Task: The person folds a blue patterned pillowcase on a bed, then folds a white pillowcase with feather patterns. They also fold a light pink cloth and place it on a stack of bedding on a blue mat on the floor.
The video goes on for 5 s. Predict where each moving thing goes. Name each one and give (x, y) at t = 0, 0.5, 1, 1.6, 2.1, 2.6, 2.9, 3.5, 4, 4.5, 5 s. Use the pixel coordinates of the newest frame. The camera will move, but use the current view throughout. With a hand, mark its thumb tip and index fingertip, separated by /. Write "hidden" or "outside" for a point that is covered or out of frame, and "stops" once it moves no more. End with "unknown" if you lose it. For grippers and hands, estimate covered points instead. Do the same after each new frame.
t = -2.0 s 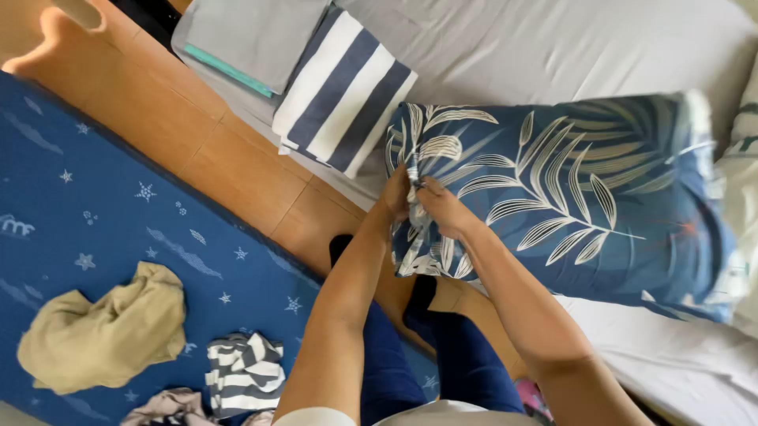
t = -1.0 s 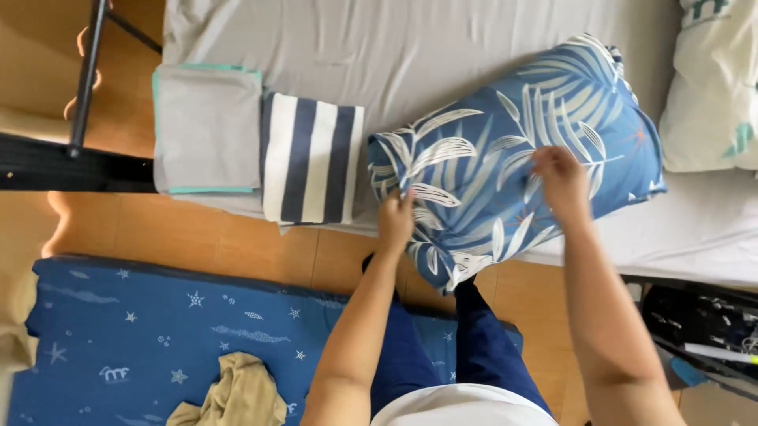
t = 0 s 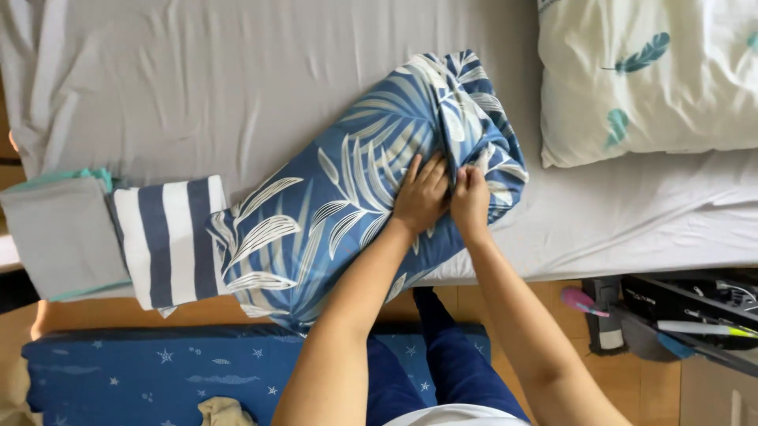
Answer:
pillow in blue leaf-patterned pillowcase: (370, 195) (375, 193) (375, 185) (350, 183) (332, 180) (326, 170) (318, 162) (311, 165) (301, 170) (330, 174) (356, 206)
left hand: (456, 197)/(452, 175) (484, 224)/(492, 203) (520, 149)/(493, 130) (514, 119)/(521, 114) (431, 174)/(433, 166) (410, 155)/(415, 143) (411, 142)/(418, 131) (384, 172)/(386, 173) (384, 190)/(359, 195) (410, 221)/(395, 222) (425, 247)/(424, 245)
right hand: (465, 176)/(464, 175) (499, 213)/(494, 216) (502, 187)/(496, 189) (437, 165)/(449, 149) (460, 148)/(469, 146) (454, 123)/(439, 124) (442, 104)/(465, 82) (425, 135)/(453, 117) (438, 129)/(438, 128) (427, 185)/(433, 177) (480, 207)/(496, 200)

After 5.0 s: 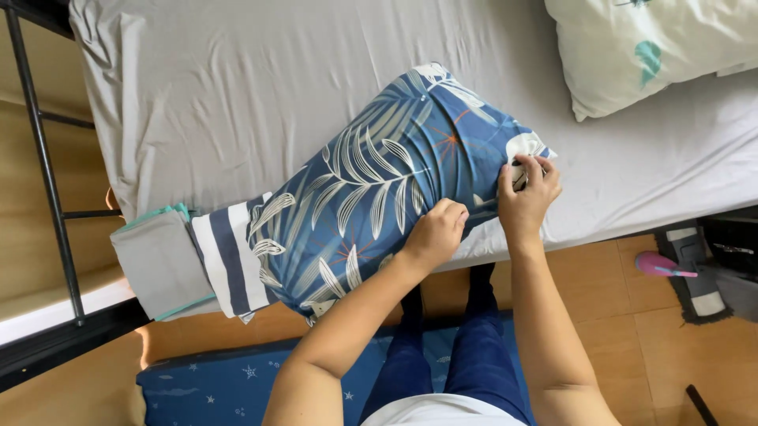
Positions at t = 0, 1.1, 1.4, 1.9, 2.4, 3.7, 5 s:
pillow in blue leaf-patterned pillowcase: (391, 189) (395, 206) (393, 206) (394, 214) (392, 213) (385, 233) (455, 247)
left hand: (463, 214)/(462, 213) (442, 177)/(424, 183) (441, 187)/(428, 189) (457, 190)/(443, 199) (414, 117)/(411, 108) (431, 93)/(436, 91) (543, 203)/(544, 195)
right hand: (512, 167)/(526, 156) (481, 147)/(491, 141) (478, 136)/(489, 126) (474, 123)/(471, 121) (442, 146)/(443, 152) (473, 142)/(478, 142) (629, 196)/(627, 188)

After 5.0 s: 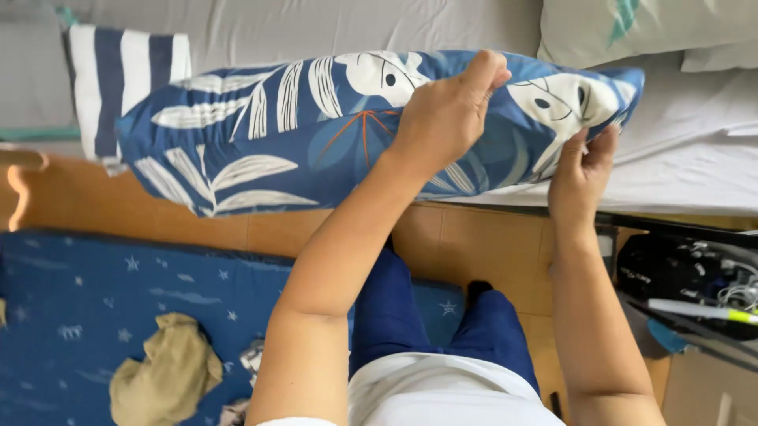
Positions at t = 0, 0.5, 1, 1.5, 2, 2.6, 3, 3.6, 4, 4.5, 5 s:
pillow in blue leaf-patterned pillowcase: (373, 130) (403, 241) (416, 224) (409, 208) (409, 208) (418, 207) (423, 195) (414, 204) (407, 201) stops
left hand: (485, 83)/(488, 71) (517, 249)/(505, 237) (479, 214)/(491, 188) (488, 236)/(507, 209) (487, 248)/(509, 212) (561, 210)/(571, 181) (555, 180)/(549, 180) (589, 184)/(578, 168) (580, 186)/(572, 177) (564, 176)/(556, 170) (557, 177)/(551, 170)
right hand: (581, 129)/(582, 121) (601, 217)/(588, 218) (610, 226)/(633, 223) (593, 190)/(588, 189) (571, 188)/(572, 188) (593, 210)/(591, 201) (602, 203)/(611, 200) (574, 219)/(579, 212) (603, 217)/(630, 207) (625, 213)/(632, 199) (579, 187)/(575, 177)

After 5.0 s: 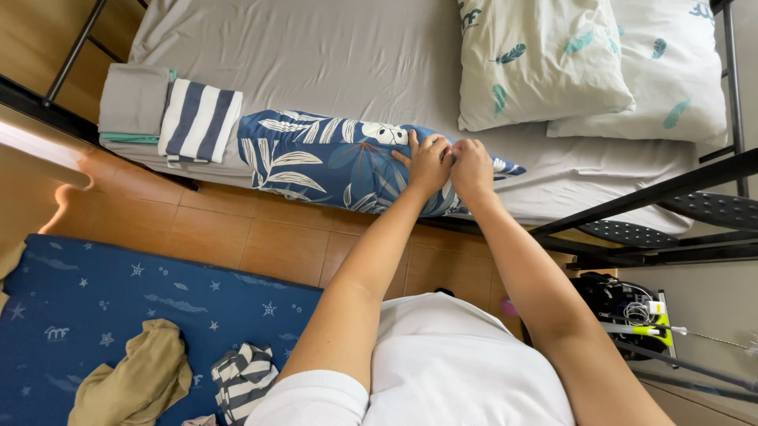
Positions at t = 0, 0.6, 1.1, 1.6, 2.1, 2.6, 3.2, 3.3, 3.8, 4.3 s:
left hand: (451, 153)/(450, 152) (464, 153)/(471, 144) (465, 155)/(463, 153) (463, 146)/(461, 147) (461, 145)/(460, 146) (465, 146)/(462, 149) (468, 141)/(458, 152) (473, 151)/(460, 150) (450, 155)/(457, 142) (466, 157)/(460, 155)
right hand: (456, 150)/(456, 147) (467, 189)/(460, 169) (481, 173)/(487, 173) (481, 165)/(483, 168) (467, 170)/(473, 168) (485, 172)/(490, 173) (473, 169)/(485, 162) (479, 174)/(485, 167) (474, 166)/(482, 161) (476, 170)/(474, 162)

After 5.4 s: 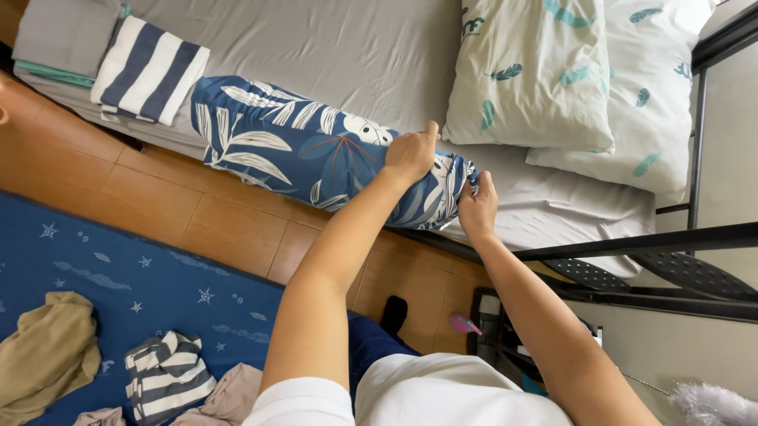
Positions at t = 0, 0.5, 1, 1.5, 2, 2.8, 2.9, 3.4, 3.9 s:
pillow in blue leaf-patterned pillowcase: (329, 151) (333, 147) (345, 135) (347, 133) (352, 124) (363, 104) (364, 100) (378, 89) (380, 99)
left hand: (434, 134)/(428, 134) (396, 119)/(395, 119) (430, 167)/(412, 161) (407, 162)/(401, 160) (373, 137)/(371, 135) (391, 113)/(390, 113) (396, 108)/(394, 108) (402, 138)/(398, 139) (369, 135)/(373, 138)
right hand: (467, 180)/(474, 182) (477, 171)/(483, 177) (488, 150)/(491, 155) (480, 157)/(476, 167) (492, 132)/(489, 138) (430, 163)/(457, 165) (432, 162)/(456, 166) (424, 171)/(435, 174) (398, 181)/(401, 189)

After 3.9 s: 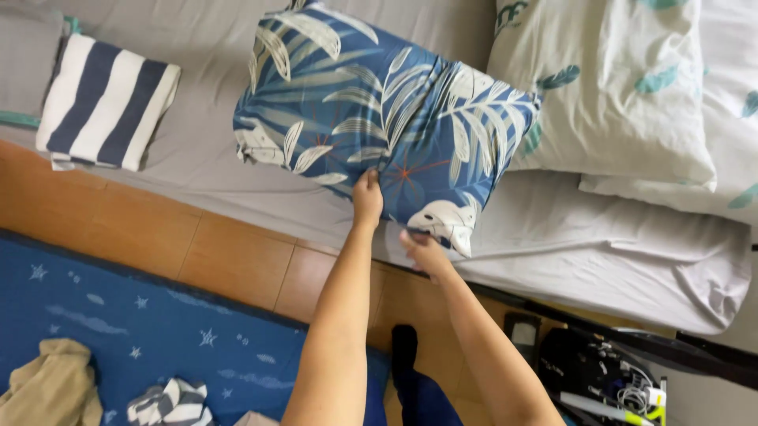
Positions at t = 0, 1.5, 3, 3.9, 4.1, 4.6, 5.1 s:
pillow in blue leaf-patterned pillowcase: (385, 124) (398, 111) (377, 93) (378, 110) (379, 113) (377, 116) (364, 101)
left hand: (373, 170)/(378, 171) (414, 52)/(423, 48) (381, 121)/(392, 113) (389, 125)/(393, 122) (369, 130)/(366, 128) (337, 189)/(350, 184) (331, 154)/(328, 133)
right hand: (410, 228)/(414, 232) (411, 64)/(417, 70) (415, 141)/(427, 133) (404, 161)/(423, 148) (398, 167)/(419, 152) (385, 210)/(402, 199) (395, 144)/(399, 148)

